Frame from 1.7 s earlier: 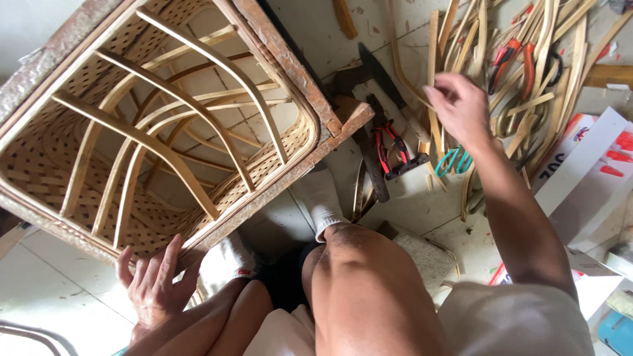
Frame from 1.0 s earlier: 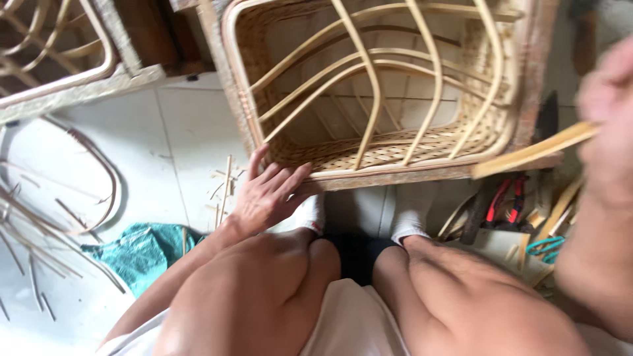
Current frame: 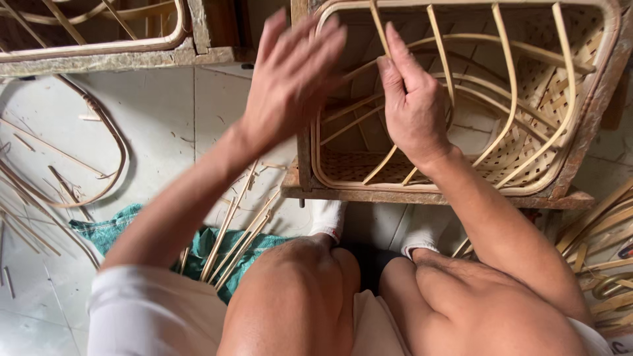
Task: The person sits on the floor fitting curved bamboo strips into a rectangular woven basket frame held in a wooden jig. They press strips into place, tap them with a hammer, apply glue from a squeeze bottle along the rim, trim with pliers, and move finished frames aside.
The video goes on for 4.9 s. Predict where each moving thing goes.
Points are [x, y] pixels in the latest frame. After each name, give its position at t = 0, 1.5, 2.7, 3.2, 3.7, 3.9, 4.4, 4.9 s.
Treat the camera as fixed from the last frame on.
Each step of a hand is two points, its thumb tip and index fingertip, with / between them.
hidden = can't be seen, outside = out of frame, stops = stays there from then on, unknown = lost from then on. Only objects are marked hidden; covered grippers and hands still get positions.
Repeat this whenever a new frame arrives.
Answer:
dark ball-peen hammer: hidden [532, 217] [548, 244] [519, 252] [445, 215] [431, 224] [422, 220] [379, 222]
left hand: [337, 85]/[345, 41] [316, 205]/[356, 194] [331, 197]/[370, 185] [334, 195]/[370, 183] [331, 198]/[371, 181] [334, 199]/[373, 181] [328, 195]/[333, 172] [289, 152]/[287, 127]
right hand: [383, 64]/[390, 30] [502, 201]/[514, 197] [529, 242]/[532, 231] [498, 244]/[506, 224] [449, 231]/[445, 198] [448, 237]/[444, 204] [448, 234]/[436, 202] [410, 236]/[395, 199]

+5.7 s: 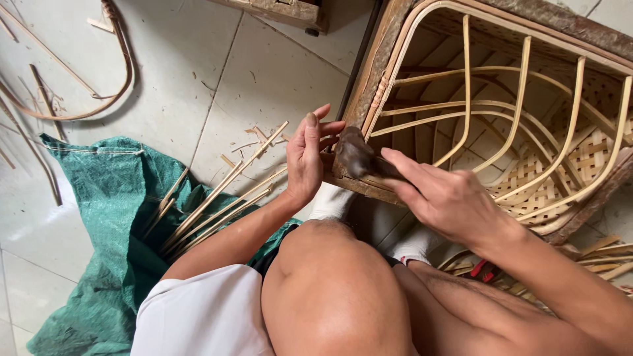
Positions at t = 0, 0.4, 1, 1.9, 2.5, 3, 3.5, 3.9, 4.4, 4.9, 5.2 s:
dark ball-peen hammer: [374, 166] [391, 132] [631, 101] [627, 112] outside outside outside [547, 208] [502, 272] [450, 262] [433, 252]
left hand: [311, 122]/[327, 108] [313, 121]/[330, 110] outside outside outside outside outside [420, 290]/[421, 272] [424, 289]/[413, 278] [360, 223]/[393, 190] [327, 190]/[372, 191]
right hand: [390, 184]/[388, 142] [400, 157]/[397, 116] [626, 119]/[615, 89] outside/[632, 113] outside outside outside/[621, 172] [555, 243]/[567, 226] [506, 292]/[506, 287] [467, 285]/[486, 261] [453, 273]/[464, 244]

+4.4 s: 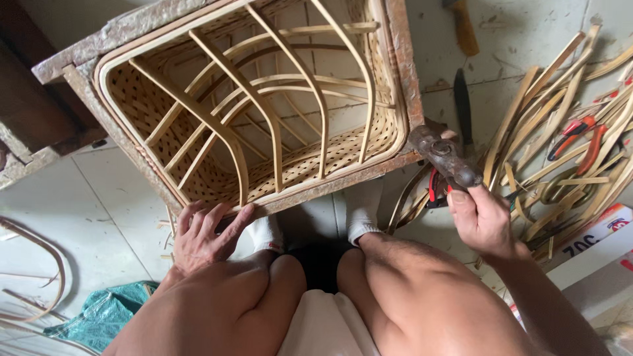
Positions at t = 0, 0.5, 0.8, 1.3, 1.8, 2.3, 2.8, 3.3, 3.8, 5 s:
dark ball-peen hammer: [450, 168] [374, 202] [333, 212] [244, 232] [143, 213] [338, 187] [419, 176] [406, 194] [403, 188] [403, 188]
red and black pliers: [438, 185] [438, 185] [438, 185] [438, 185] [438, 185] [438, 185] [438, 185] [438, 185] [448, 170] [200, 192]
left hand: [278, 272]/[282, 263] [254, 232]/[237, 193] [233, 217]/[255, 196] [182, 185]/[175, 160] [157, 187]/[194, 164] [235, 210]/[227, 188] [211, 210]/[222, 193] [208, 218]/[214, 211] [211, 208]/[217, 203] [224, 187]/[196, 155]
right hand: [455, 188]/[454, 183] [406, 210]/[398, 180] [379, 212]/[357, 183] [316, 221]/[285, 195] [231, 204]/[198, 173] [501, 98]/[492, 107] [437, 187]/[440, 184] [412, 195]/[419, 185] [433, 178]/[459, 157] [274, 157]/[272, 144]

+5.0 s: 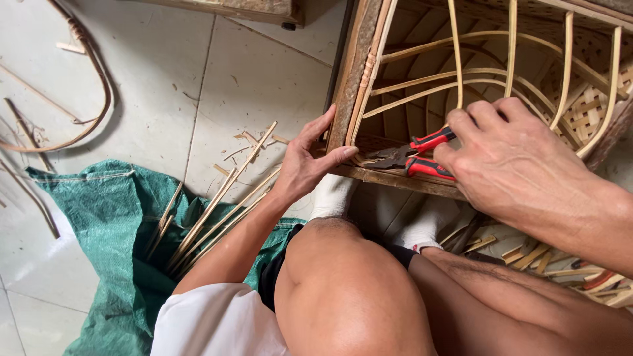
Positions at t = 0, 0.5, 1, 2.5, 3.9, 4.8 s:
red and black pliers: [415, 158] [405, 158] [404, 166] [570, 178] stops
glue bottle with red cap: outside outside outside outside [508, 12] [510, 13]
left hand: [350, 152]/[333, 107] [356, 163]/[334, 109] [357, 166]/[336, 112] [344, 183]/[364, 153] [401, 26]/outside [381, 32]/outside
right hand: [465, 162]/[463, 150] [449, 166]/[442, 151] [450, 182]/[454, 171] [546, 186]/[560, 176] [498, 42]/outside [499, 32]/[537, 1]

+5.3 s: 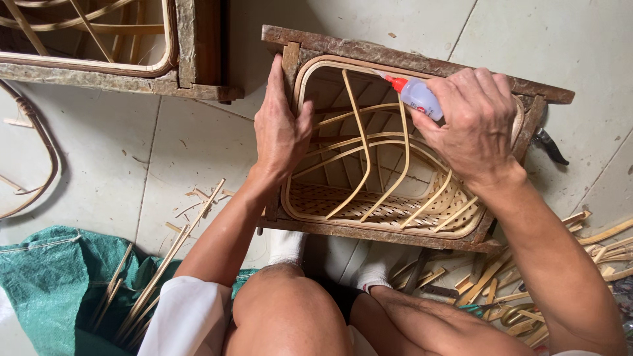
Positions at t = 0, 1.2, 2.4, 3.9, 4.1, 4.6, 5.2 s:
glue bottle with red cap: [416, 95] [478, 116] [537, 135] [479, 217] [478, 212] [470, 235] [468, 257]
left hand: [307, 103]/[272, 54] [288, 107]/[264, 56] [269, 110]/[253, 64] [264, 108]/[255, 63] [262, 109]/[255, 62] [259, 103]/[254, 61] [260, 100]/[261, 59]
right hand: [415, 107]/[435, 89] [474, 130]/[493, 114] [534, 146]/[556, 134] [488, 220]/[469, 222] [488, 214]/[469, 219] [478, 238]/[463, 239] [475, 259]/[459, 255]

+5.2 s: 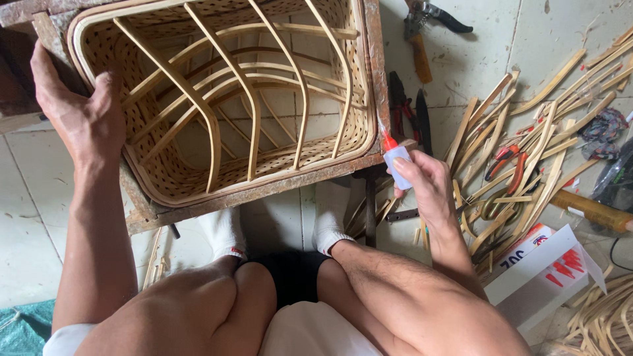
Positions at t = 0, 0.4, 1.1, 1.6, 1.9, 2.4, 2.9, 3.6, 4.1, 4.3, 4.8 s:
glue bottle with red cap: [398, 162] [393, 162] [407, 161] [396, 159] [387, 167] [379, 167] [341, 171] [309, 175] [279, 180] [274, 182] [251, 186]
left hand: [101, 91]/[65, 42] [97, 89]/[62, 36] [187, 163]/[164, 142] [203, 205]/[214, 191] [205, 203]/[220, 187] [211, 202]/[210, 183] [183, 186]/[121, 145] [183, 191]/[142, 143] [191, 190]/[147, 142] [191, 189]/[149, 141] [182, 188]/[147, 139]
right hand: [399, 160]/[389, 165] [395, 160]/[390, 170] [403, 174]/[413, 145] [402, 167]/[402, 144] [389, 174]/[390, 153] [380, 172]/[382, 154] [348, 180]/[342, 156] [313, 184]/[312, 161] [284, 188]/[283, 168] [279, 189]/[278, 171] [252, 194]/[255, 171]

